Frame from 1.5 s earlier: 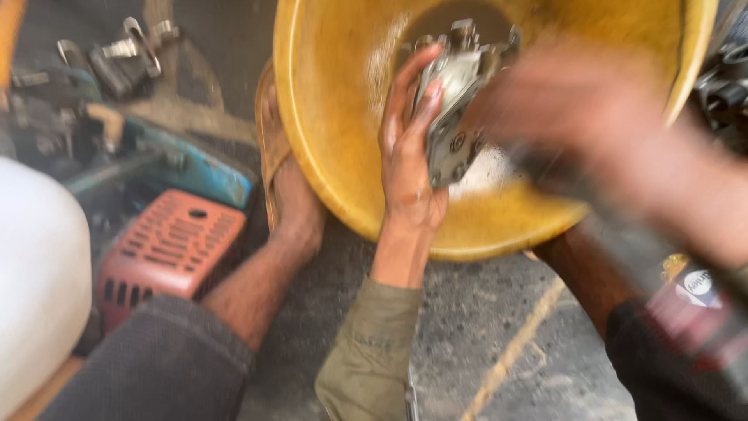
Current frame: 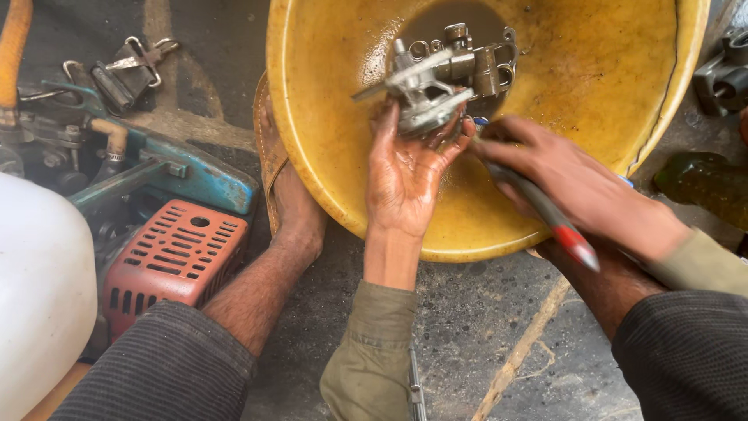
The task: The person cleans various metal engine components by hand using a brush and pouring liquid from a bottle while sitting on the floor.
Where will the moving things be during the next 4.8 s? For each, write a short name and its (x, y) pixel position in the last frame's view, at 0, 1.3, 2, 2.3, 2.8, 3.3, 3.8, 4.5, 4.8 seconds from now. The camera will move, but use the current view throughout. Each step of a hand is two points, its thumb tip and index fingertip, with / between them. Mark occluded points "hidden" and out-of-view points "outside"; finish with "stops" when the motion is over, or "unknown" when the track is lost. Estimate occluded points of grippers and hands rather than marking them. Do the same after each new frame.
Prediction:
silver metal gear housing: (421, 91) (438, 56) (428, 63) (443, 78) (452, 72) (458, 71) (455, 77) (470, 66) (447, 76)
paintbrush with red-tipped handle: (532, 196) (534, 192) (556, 172) (582, 167) (531, 221) (552, 211) (629, 176) (653, 154) (631, 150)
left hand: (391, 106)/(406, 80) (430, 81)/(448, 57) (414, 88)/(435, 78) (428, 114)/(444, 106) (444, 114)/(452, 89) (446, 103)/(460, 77) (432, 114)/(447, 81) (444, 108)/(453, 89) (447, 111)/(431, 74)
right hand: (499, 187)/(467, 147) (478, 133)/(460, 102) (497, 169)/(475, 113) (498, 182)/(475, 140) (521, 173)/(496, 134) (512, 160)/(510, 134) (579, 189)/(561, 136) (575, 124)/(561, 101) (542, 122)/(532, 97)

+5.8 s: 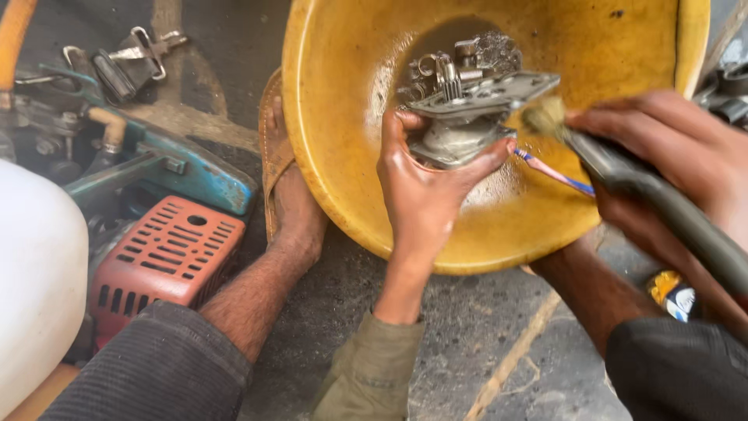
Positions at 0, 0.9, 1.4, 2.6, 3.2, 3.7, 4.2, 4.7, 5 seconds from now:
silver metal gear housing: (473, 115) (448, 124) (461, 118) (438, 99) (416, 137) (430, 133) (426, 126) (444, 127) (434, 126)
paintbrush with red-tipped handle: (643, 185) (597, 233) (579, 239) (525, 221) stops
green plastic bottle: (724, 208) (724, 208) (724, 208) (724, 208) (742, 234) (672, 204) (660, 212) (667, 206) (643, 202)
left hand: (509, 147)/(442, 107) (480, 139)/(415, 97) (480, 140)/(419, 99) (398, 117)/(412, 82) (378, 111)/(415, 71) (418, 105)/(418, 76) (426, 110)/(411, 80) (406, 120)/(414, 110) (397, 121)/(421, 114)
right hand: (588, 176)/(570, 113) (540, 203)/(521, 134) (518, 213)/(496, 149) (532, 174)/(539, 131) (599, 246)/(618, 189) (661, 257)/(676, 179) (664, 265)/(664, 184) (491, 184)/(500, 120) (492, 181)/(500, 123)

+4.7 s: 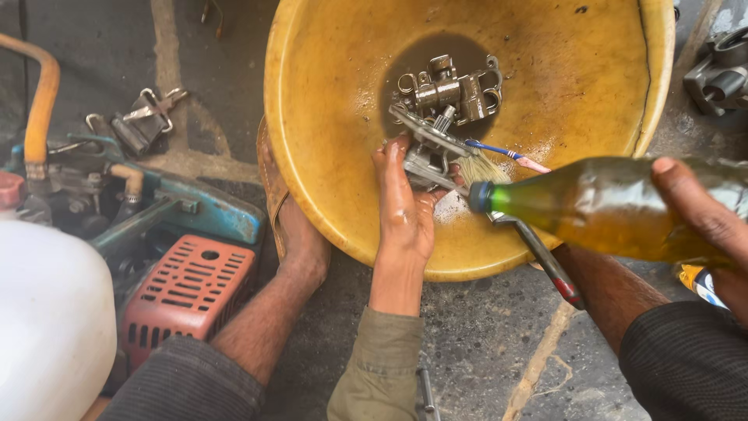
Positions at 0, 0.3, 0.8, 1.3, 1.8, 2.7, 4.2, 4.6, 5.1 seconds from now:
silver metal gear housing: (430, 146) (421, 146) (421, 134) (413, 133) (415, 137) (426, 139) (400, 149) (420, 129) (407, 128)
green plastic bottle: (625, 208) (609, 205) (624, 185) (622, 190) (624, 179) (628, 190) (577, 212) (604, 210) (620, 195)
left hand: (392, 145)/(401, 133) (386, 146)/(408, 136) (384, 137)/(402, 128) (431, 125)/(381, 148) (450, 141)/(383, 142) (448, 163)/(394, 121) (358, 148)/(407, 137) (379, 135)/(424, 123) (394, 141)/(403, 124)
right hand: (488, 194)/(489, 132) (490, 191)/(492, 135) (489, 191)/(492, 138) (495, 188)/(498, 141) (514, 184)/(517, 138) (652, 219)/(656, 151) (571, 177)/(556, 115) (574, 181)/(560, 117) (635, 233)/(626, 161)

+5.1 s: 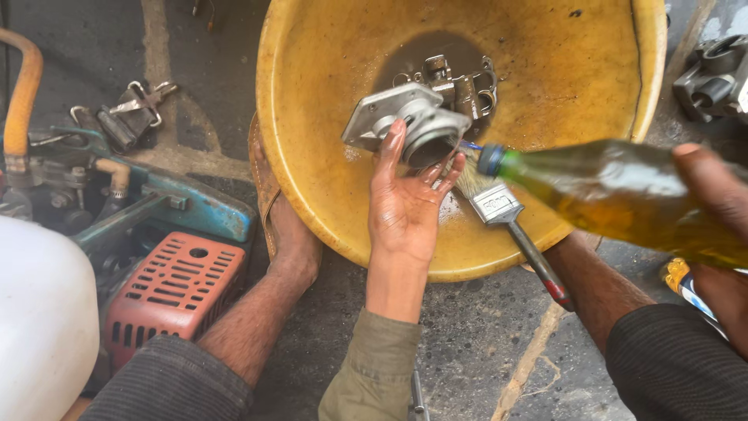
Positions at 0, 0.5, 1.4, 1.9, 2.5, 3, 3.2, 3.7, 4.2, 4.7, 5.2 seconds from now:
silver metal gear housing: (407, 123) (419, 121) (434, 121) (616, 142) (629, 51) hidden hidden hidden hidden hidden hidden
paintbrush with red-tipped handle: (511, 225) (511, 225) (511, 225) (511, 225) (511, 225) (511, 225) (511, 225) (511, 225) (508, 219) (576, 206) (581, 198)
green plastic bottle: (625, 193) (620, 189) (723, 247) (726, 231) (727, 218) stops
small brass valve fitting: (432, 76) (432, 76) (432, 76) (432, 76) (432, 76) (432, 76) (432, 76) (443, 84) (433, 100) (418, 124) (447, 134)
left hand: (393, 136)/(402, 119) (399, 133)/(409, 116) (455, 163)/(410, 101) (638, 171)/(633, 50) (609, 3)/outside (703, 25)/outside (707, 7)/outside (449, 122)/(489, 74) (458, 122)/(457, 77) (404, 95)/(417, 89) (422, 97)/(433, 92)
right hand: (639, 232)/(632, 158) (658, 244)/(647, 164) (667, 170)/(600, 142) outside (692, 196)/(682, 176) (662, 223)/(687, 213) (668, 226)/(703, 214) (612, 273)/(599, 236) (518, 216)/(485, 201) (518, 194)/(488, 158) (521, 146)/(507, 120)

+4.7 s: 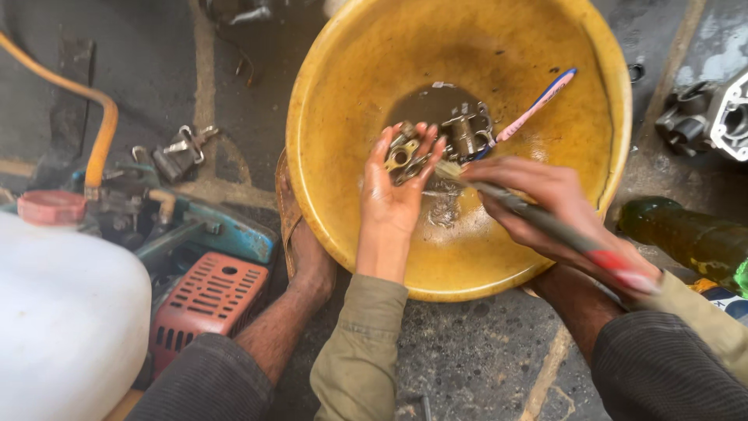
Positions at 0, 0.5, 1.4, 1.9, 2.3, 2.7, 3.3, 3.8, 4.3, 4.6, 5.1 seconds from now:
paintbrush with red-tipped handle: (538, 220) (527, 207) (495, 219) (469, 229) (553, 206) (514, 211) (499, 239) (488, 242) (510, 208) (459, 221) (513, 206)
small brass valve fitting: (404, 154) (417, 161) (413, 151) (397, 151) (394, 160) (405, 168) (410, 170) (415, 168) (401, 171) (384, 168) (385, 165)
left hand: (386, 128)/(397, 123) (396, 128)/(406, 124) (391, 128)/(411, 134) (372, 117)/(394, 120) (390, 121)/(397, 133) (390, 132)/(394, 138) (393, 132)/(403, 148) (394, 131)/(413, 150) (372, 132)/(398, 139) (343, 144)/(384, 140) (355, 142)/(391, 140)
right hand: (485, 209)/(456, 178) (475, 165)/(458, 142) (470, 190)/(432, 141) (460, 213)/(430, 187) (482, 176)/(458, 168) (467, 213)/(428, 186) (465, 204)/(422, 181) (465, 222)/(419, 193) (469, 201)/(443, 168) (469, 195)/(426, 168) (451, 187)/(435, 160)

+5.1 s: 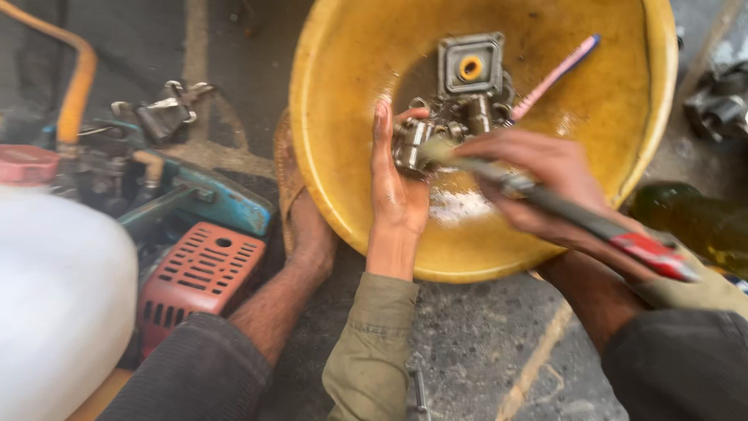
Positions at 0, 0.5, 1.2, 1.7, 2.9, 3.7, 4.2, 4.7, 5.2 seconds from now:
paintbrush with red-tipped handle: (549, 201) (494, 200) (502, 199) (493, 194) (516, 180) (498, 223) (466, 226) stops
blue and pink toothbrush: (549, 82) (549, 82) (549, 82) (549, 82) (549, 82) (549, 82) (511, 107) (495, 178) (522, 168)
small brass valve fitting: (413, 145) (426, 148) (423, 139) (425, 135) (417, 125) (409, 121) (442, 118) (437, 109) (452, 127)
left hand: (379, 116)/(417, 118) (380, 110)/(432, 129) (381, 106)/(437, 132) (386, 102)/(436, 137) (390, 104)/(408, 93) (374, 103)/(388, 90) (407, 92)/(432, 81) (402, 90)/(431, 80) (436, 91)/(461, 86)
right hand: (483, 175)/(469, 144) (474, 186)/(451, 148) (473, 185)/(447, 150) (469, 177)/(455, 158) (464, 154)/(452, 120) (480, 210)/(452, 169) (555, 107)/(529, 79) (531, 203)/(513, 177) (551, 185)/(541, 180)

